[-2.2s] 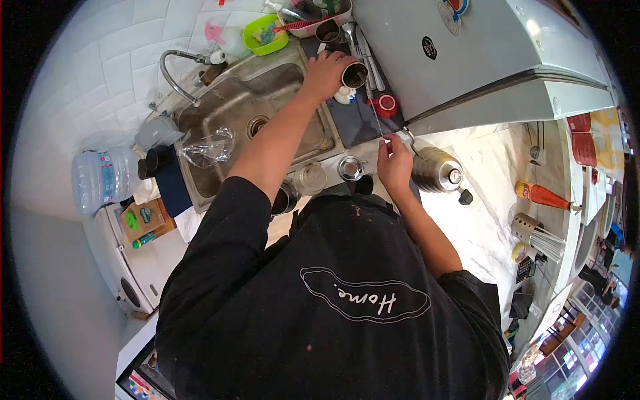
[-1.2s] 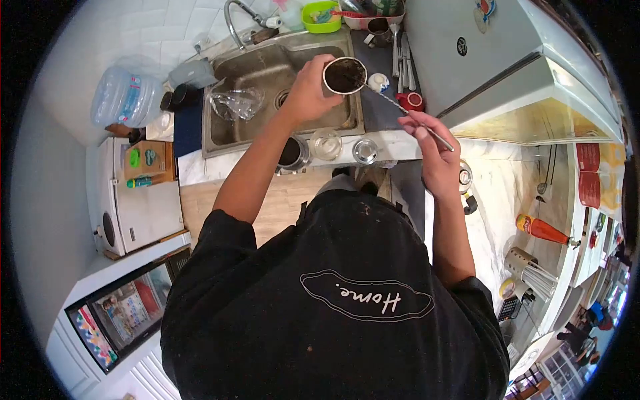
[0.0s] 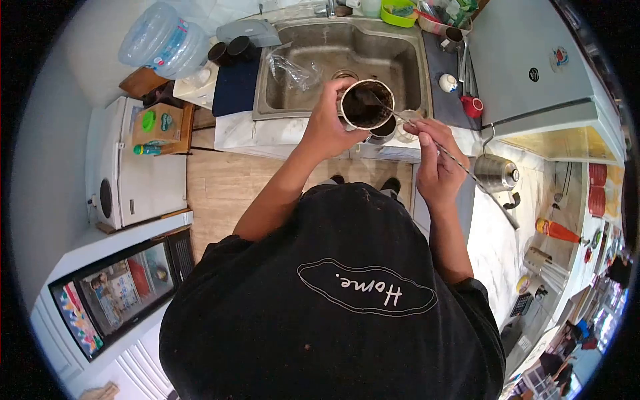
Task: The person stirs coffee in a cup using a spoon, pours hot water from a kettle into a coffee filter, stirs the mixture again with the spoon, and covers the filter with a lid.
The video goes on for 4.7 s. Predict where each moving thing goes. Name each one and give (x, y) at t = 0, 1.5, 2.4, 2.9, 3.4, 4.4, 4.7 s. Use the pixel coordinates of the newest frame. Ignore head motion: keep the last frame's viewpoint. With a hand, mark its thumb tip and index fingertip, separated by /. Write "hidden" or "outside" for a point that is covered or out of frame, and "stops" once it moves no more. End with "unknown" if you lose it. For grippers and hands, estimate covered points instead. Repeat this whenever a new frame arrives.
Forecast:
white cup of coffee grounds: (366, 105) (335, 110) (338, 109) (335, 114) (331, 116) (324, 118) (325, 121)
long twisted metal bar spoon: (440, 148) (382, 145) (436, 152) (433, 159) (413, 160) (407, 157) (405, 163)
left hand: (367, 127)/(350, 82) (340, 132)/(320, 86) (340, 129)/(327, 92) (339, 130)/(326, 100) (335, 134)/(323, 103) (326, 136)/(314, 105) (327, 138)/(315, 107)
right hand: (418, 132)/(416, 124) (358, 125)/(353, 122) (431, 142)/(416, 137) (421, 144)/(418, 140) (402, 144)/(399, 140) (397, 140)/(392, 135) (395, 145)/(392, 140)

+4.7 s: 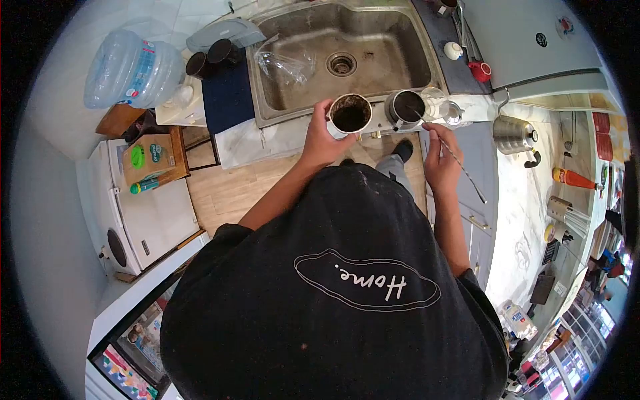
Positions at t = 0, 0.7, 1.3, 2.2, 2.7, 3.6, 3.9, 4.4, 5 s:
long twisted metal bar spoon: (448, 149) (454, 140) (450, 142) (454, 135) (454, 145) (450, 140) (454, 144) (453, 136) (452, 137)

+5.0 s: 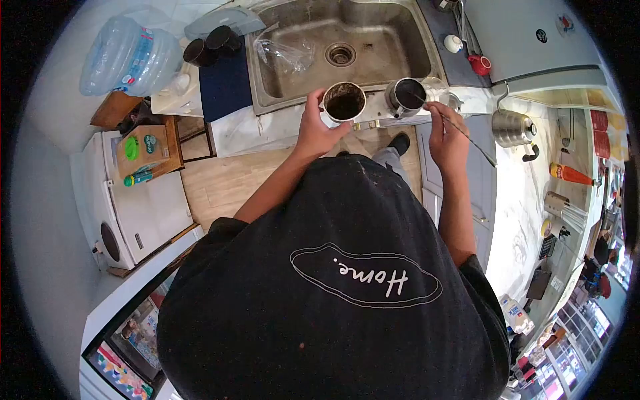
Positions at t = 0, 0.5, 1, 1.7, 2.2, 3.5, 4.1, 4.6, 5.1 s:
white cup of coffee grounds: (343, 103) (343, 107) (369, 136) (403, 140) (405, 133) (337, 121) (334, 116) stops
long twisted metal bar spoon: (454, 124) (459, 121) (464, 123) (473, 111) (472, 113) (465, 110) (460, 105) (465, 112) (455, 109)
left hand: (350, 123)/(326, 91) (349, 125)/(330, 93) (366, 152)/(360, 119) (400, 158)/(397, 123) (404, 148)/(398, 117) (346, 134)/(322, 111) (343, 131)/(318, 105) (342, 129)/(317, 102) (340, 128)/(315, 101)
right hand: (432, 111)/(430, 106) (440, 105)/(435, 103) (441, 107)/(437, 104) (449, 100)/(444, 98) (449, 102)/(445, 98) (442, 99)/(437, 97) (435, 94)/(431, 94) (440, 98)/(435, 97) (433, 97)/(428, 96)

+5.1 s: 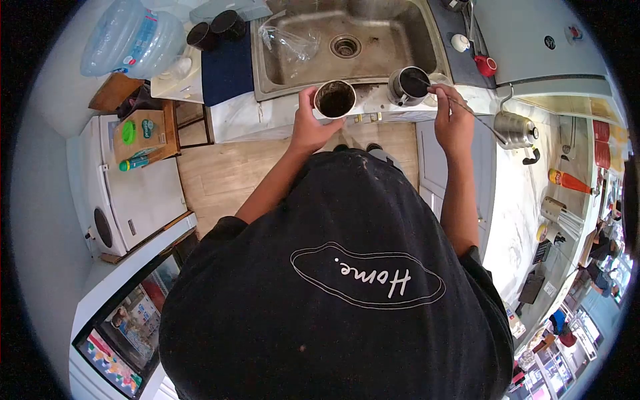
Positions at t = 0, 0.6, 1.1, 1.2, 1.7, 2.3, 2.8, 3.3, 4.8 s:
white cup of coffee grounds: (334, 101) (336, 97) (342, 98) (341, 98) (342, 99) (341, 102) (359, 94) (372, 94) (378, 90)
long twisted metal bar spoon: (461, 105) (467, 111) (463, 105) (468, 106) (470, 113) (469, 116) (483, 120) (465, 142) (500, 117)
left hand: (343, 117)/(319, 89) (347, 114)/(322, 85) (349, 115)/(327, 85) (348, 115)/(327, 85) (348, 116)/(327, 85) (348, 119)/(326, 88) (362, 115)/(342, 80) (382, 119)/(351, 73) (388, 110)/(357, 77)
right hand: (439, 92)/(434, 90) (444, 94)/(438, 94) (441, 89)/(435, 87) (447, 91)/(441, 91) (450, 97)/(442, 95) (458, 102)/(448, 99) (488, 115)/(474, 109) (454, 130)/(438, 122) (492, 106)/(478, 102)

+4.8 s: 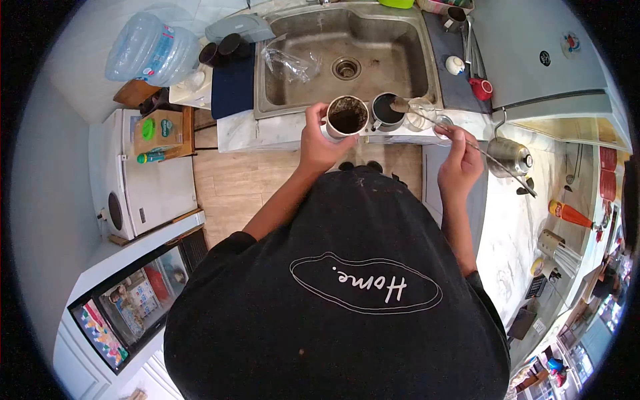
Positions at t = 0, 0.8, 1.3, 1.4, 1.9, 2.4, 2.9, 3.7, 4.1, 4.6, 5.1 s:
long twisted metal bar spoon: (468, 143) (448, 134) (437, 135) (437, 131) (441, 132) (439, 125) (442, 129) (435, 129) (438, 125) (441, 132) (433, 128)
left hand: (356, 136)/(327, 105) (363, 144)/(329, 123) (358, 141)/(323, 120) (357, 142)/(324, 120) (361, 140)/(329, 116) (362, 138)/(327, 115) (362, 139)/(328, 116) (360, 141)/(328, 118) (362, 141)/(329, 118) (363, 140)/(331, 116) (359, 142)/(326, 119)
right hand: (458, 131)/(444, 127) (425, 122)/(422, 118) (414, 123)/(411, 118) (415, 120)/(413, 114) (417, 123)/(417, 117) (414, 116)/(411, 112) (418, 120)/(414, 118) (413, 119)/(410, 115) (417, 117)/(413, 113) (419, 122)/(418, 118) (414, 117)/(410, 114)

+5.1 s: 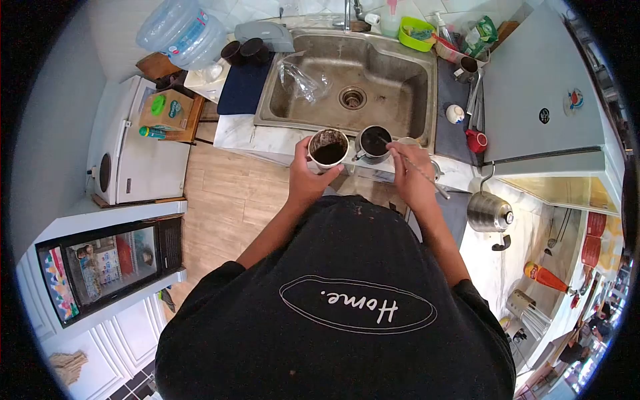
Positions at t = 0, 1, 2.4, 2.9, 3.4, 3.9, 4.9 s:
white cup of coffee grounds: (327, 149) (320, 152) (322, 149) (321, 151) (319, 158) (314, 160) (317, 119)
left hand: (340, 166)/(315, 138) (335, 167)/(309, 140) (337, 164)/(311, 138) (335, 167)/(309, 141) (333, 172)/(307, 147) (327, 175)/(301, 149) (327, 135)/(310, 106)

